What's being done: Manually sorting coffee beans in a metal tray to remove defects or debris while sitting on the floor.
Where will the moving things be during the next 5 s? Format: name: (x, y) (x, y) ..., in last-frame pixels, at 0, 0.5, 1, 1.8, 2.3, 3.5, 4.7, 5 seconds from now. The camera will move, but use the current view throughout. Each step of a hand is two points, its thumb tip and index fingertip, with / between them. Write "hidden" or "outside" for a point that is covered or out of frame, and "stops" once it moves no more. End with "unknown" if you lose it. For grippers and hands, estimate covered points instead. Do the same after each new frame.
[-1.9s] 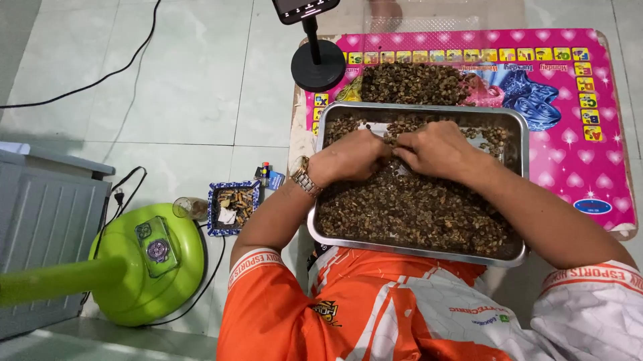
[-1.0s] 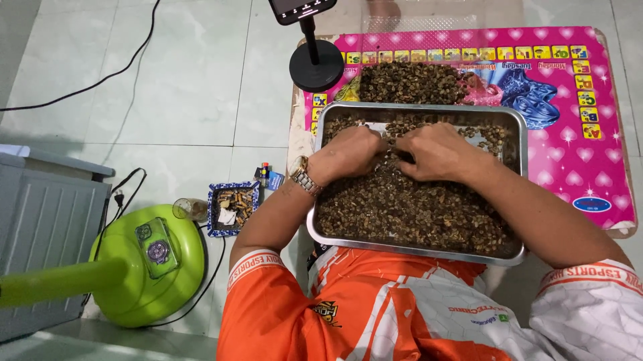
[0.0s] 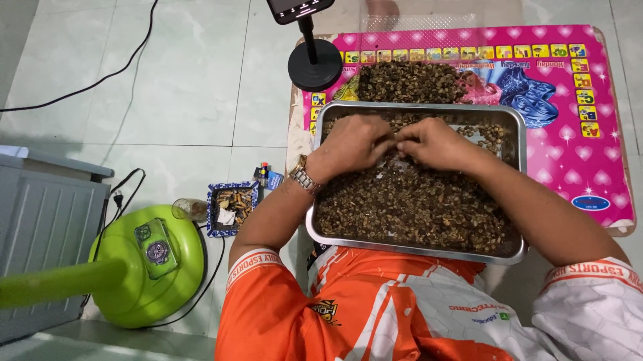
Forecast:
small dark coffee bean: (396, 139) (398, 129) (441, 69) hidden hidden hidden hidden hidden
left hand: (386, 145)/(385, 141) (391, 132)/(394, 128) (391, 137)/(398, 123) (400, 164)/(392, 144) (400, 168)/(394, 149) (377, 166)/(374, 164) (382, 160)/(376, 155) (381, 169)/(379, 159)
right hand: (405, 148)/(401, 155) (404, 134)/(400, 135) (450, 75)/(440, 69) unknown

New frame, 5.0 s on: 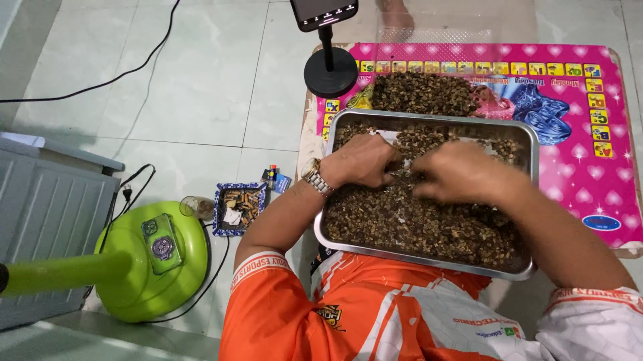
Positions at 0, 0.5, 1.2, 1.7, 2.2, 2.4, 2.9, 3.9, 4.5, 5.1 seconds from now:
small dark coffee bean: hidden hidden hidden (407, 156) (408, 146) (409, 145) (472, 80) hidden hidden hidden
left hand: (391, 176)/(389, 166) (390, 176)/(386, 165) (393, 166)/(397, 162) (397, 161)/(395, 160) (408, 153)/(408, 143) (408, 154)/(414, 140) (408, 152)/(409, 143) (392, 169)/(388, 161) (375, 188)/(372, 181) (389, 163)/(394, 157)
right hand: (421, 188)/(417, 167) (396, 194)/(387, 190) (410, 179)/(405, 176) (417, 173)/(419, 173) (412, 147)/(410, 152) (409, 147)/(412, 151) (473, 79)/(482, 92) (388, 213)/(377, 206) (408, 181)/(409, 166) (395, 215)/(391, 199)

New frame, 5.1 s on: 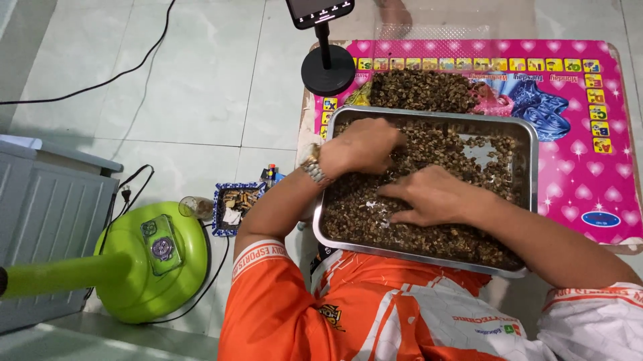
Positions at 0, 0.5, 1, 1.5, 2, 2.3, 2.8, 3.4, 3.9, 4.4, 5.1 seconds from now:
small dark coffee bean: hidden hidden (414, 137) (414, 137) (414, 142) (445, 103) hidden hidden hidden hidden hidden
left hand: (387, 161)/(392, 155) (386, 163)/(388, 159) (407, 136)/(410, 133) (409, 143)/(410, 138) (408, 148)/(410, 142) (402, 156)/(405, 157) (389, 154)/(388, 148) (393, 158)/(385, 150) (394, 159)/(383, 151) (395, 169)/(385, 158) (397, 158)/(395, 154)
right hand: (393, 213)/(390, 196) (401, 185)/(400, 186) (419, 149)/(420, 145) (419, 140)/(418, 133) (420, 144)/(419, 140) (451, 102)/(448, 100) (407, 166)/(408, 156) (393, 187)/(389, 187) (429, 124)/(429, 119) (413, 191)/(413, 178) (398, 191)/(395, 191)

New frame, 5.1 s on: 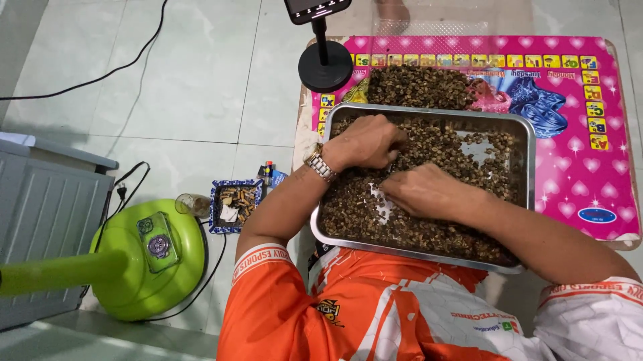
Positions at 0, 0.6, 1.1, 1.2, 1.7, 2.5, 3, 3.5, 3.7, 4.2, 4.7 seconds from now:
left hand: (396, 156)/(394, 152) (394, 162)/(392, 158) (394, 159)/(393, 158) (394, 160)/(392, 158) (397, 150)/(397, 149) (392, 154)/(389, 144) (390, 152)/(388, 145) (390, 165)/(385, 158) (391, 161)/(388, 155) (387, 169)/(391, 161) (383, 167)/(391, 160)
right hand: (397, 189)/(394, 190) (412, 182)/(413, 171) (421, 153)/(422, 152) (431, 130)/(433, 129) (435, 122)/(438, 111) (396, 193)/(393, 187) (435, 106)/(436, 105) (401, 197)/(402, 173) (389, 210)/(388, 188) (408, 178)/(399, 176) (438, 110)/(436, 108)

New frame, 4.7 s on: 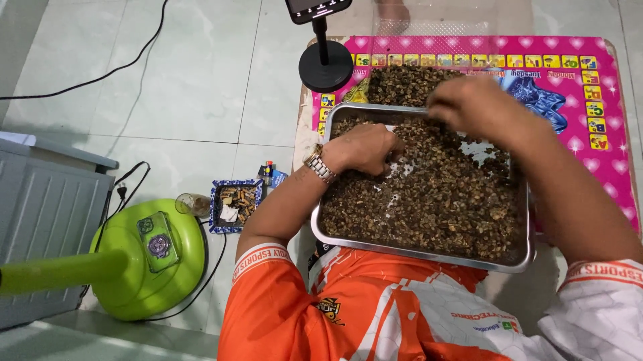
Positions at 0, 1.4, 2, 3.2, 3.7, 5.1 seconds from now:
left hand: (382, 166)/(391, 160) (387, 163)/(382, 159) (389, 161)/(387, 160) (384, 166)/(385, 162) (381, 172)/(380, 166) (373, 134)/(376, 130)
right hand: (437, 110)/(435, 108) (408, 160)/(401, 159) (427, 122)/(429, 113) (438, 96)/(440, 99) (394, 199)/(392, 183) (408, 148)/(403, 143)

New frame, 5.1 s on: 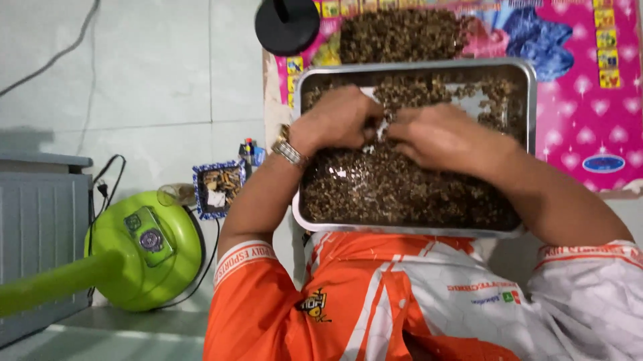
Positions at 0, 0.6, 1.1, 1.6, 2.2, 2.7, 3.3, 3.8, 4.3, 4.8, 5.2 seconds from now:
small dark coffee bean: hidden hidden hidden hidden hidden hidden (434, 181) (439, 186) (439, 198) (437, 183) (473, 90)
left hand: (368, 133)/(370, 128) (344, 191)/(356, 163) (406, 183)/(407, 186) (414, 173)/(425, 172) (406, 187)/(406, 189) (415, 178)/(420, 180) (422, 180)/(429, 181) (438, 185)/(434, 184) (443, 206)/(432, 197) (432, 186)/(435, 184) (407, 177)/(400, 184)
right hand: (402, 146)/(398, 141) (439, 165)/(430, 138) (452, 198)/(444, 174) (444, 198)/(441, 172) (440, 198)/(443, 190) (443, 189)/(442, 183) (442, 192)/(440, 177) (444, 192)/(440, 191) (445, 207)/(442, 209) (442, 190)/(439, 196) (475, 97)/(482, 111)

